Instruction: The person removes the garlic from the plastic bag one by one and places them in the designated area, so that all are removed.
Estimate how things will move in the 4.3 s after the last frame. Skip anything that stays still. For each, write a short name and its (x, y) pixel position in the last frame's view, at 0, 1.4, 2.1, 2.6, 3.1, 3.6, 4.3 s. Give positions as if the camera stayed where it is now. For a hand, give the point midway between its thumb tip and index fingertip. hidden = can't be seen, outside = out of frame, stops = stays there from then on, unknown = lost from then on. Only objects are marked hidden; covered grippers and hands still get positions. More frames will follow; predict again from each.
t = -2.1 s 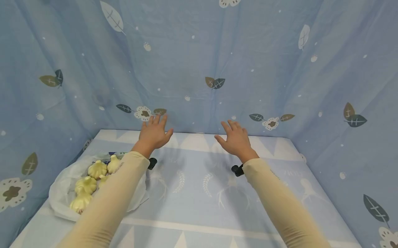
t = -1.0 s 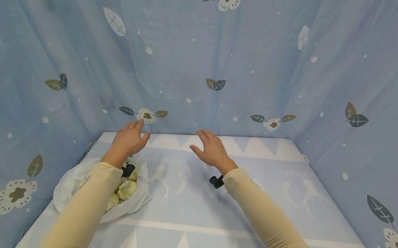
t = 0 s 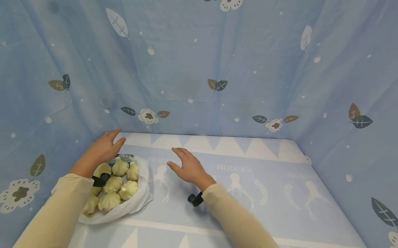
white plastic bag of garlic: (104, 189) (104, 189) (105, 190) (108, 189) (117, 188) (131, 185) (152, 182)
garlic bulb: (128, 190) (128, 190) (127, 190) (129, 190) (138, 188) (151, 185) (171, 181)
garlic bulb: (109, 201) (109, 201) (108, 201) (110, 201) (119, 199) (133, 196) (155, 191)
garlic bulb: (113, 185) (113, 185) (111, 184) (113, 185) (121, 184) (133, 181) (154, 178)
left hand: (121, 133) (86, 151) (74, 165) (80, 166) (90, 166) (102, 164) (124, 162)
right hand: (168, 156) (143, 173) (138, 176) (142, 178) (152, 176) (165, 175) (184, 171)

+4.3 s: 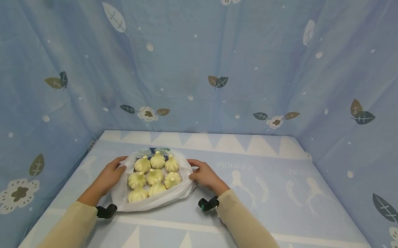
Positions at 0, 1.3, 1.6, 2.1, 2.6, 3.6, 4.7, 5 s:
white plastic bag of garlic: (154, 180) (198, 181) (205, 180) stops
garlic bulb: (172, 180) (215, 181) (222, 181) (223, 181) (223, 182) (223, 182) (223, 178) (228, 173)
garlic bulb: (157, 190) (203, 191) (211, 191) stops
garlic bulb: (155, 177) (197, 177) (205, 177) stops
left hand: (124, 161) (167, 163) (174, 162) stops
right hand: (185, 169) (229, 169) (236, 170) (236, 173) (237, 170) (223, 179) (225, 173) (232, 167)

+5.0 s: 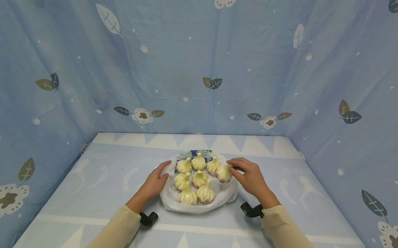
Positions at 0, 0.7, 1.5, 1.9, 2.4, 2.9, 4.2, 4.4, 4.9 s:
garlic bulb: (223, 174) (252, 162) (275, 168) (283, 169) (293, 168) (301, 171) (300, 177) (303, 179) (303, 179)
right hand: (227, 167) (257, 154) (280, 157) (288, 158) (299, 158) (307, 161) (304, 164) (298, 160) (273, 158)

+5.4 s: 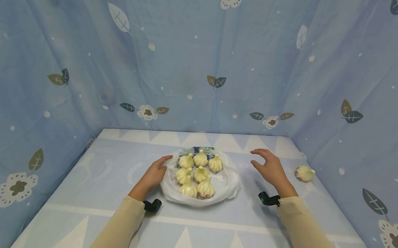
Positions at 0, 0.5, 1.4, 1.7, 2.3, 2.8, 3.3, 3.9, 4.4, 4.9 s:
garlic bulb: (206, 189) (206, 189) (206, 189) (206, 189) (205, 190) (206, 185) (211, 178) (225, 169) (242, 161) (257, 158)
right hand: (250, 157) (226, 163) (206, 177) (204, 180) (204, 181) (207, 178) (213, 171) (228, 162) (246, 155) (262, 152)

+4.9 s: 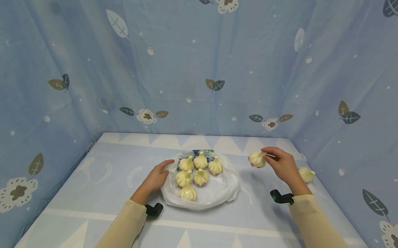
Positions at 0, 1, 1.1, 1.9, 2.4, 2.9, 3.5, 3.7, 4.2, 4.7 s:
garlic bulb: (257, 160) (281, 160) (283, 161) (287, 165) stops
right hand: (261, 154) (286, 156) (287, 156) (293, 160) (292, 161) (286, 157) (256, 156) (247, 156) (225, 159) (209, 164)

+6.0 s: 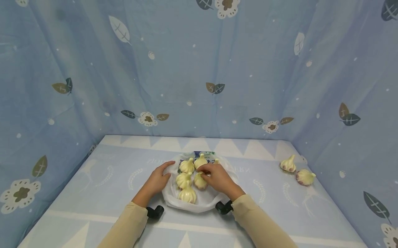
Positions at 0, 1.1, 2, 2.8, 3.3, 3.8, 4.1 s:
garlic bulb: (200, 180) (214, 171) (238, 162) (262, 163) (273, 164) (281, 167) (283, 170)
right hand: (197, 174) (212, 163) (237, 154) (262, 154) (275, 155) (283, 159) (287, 162)

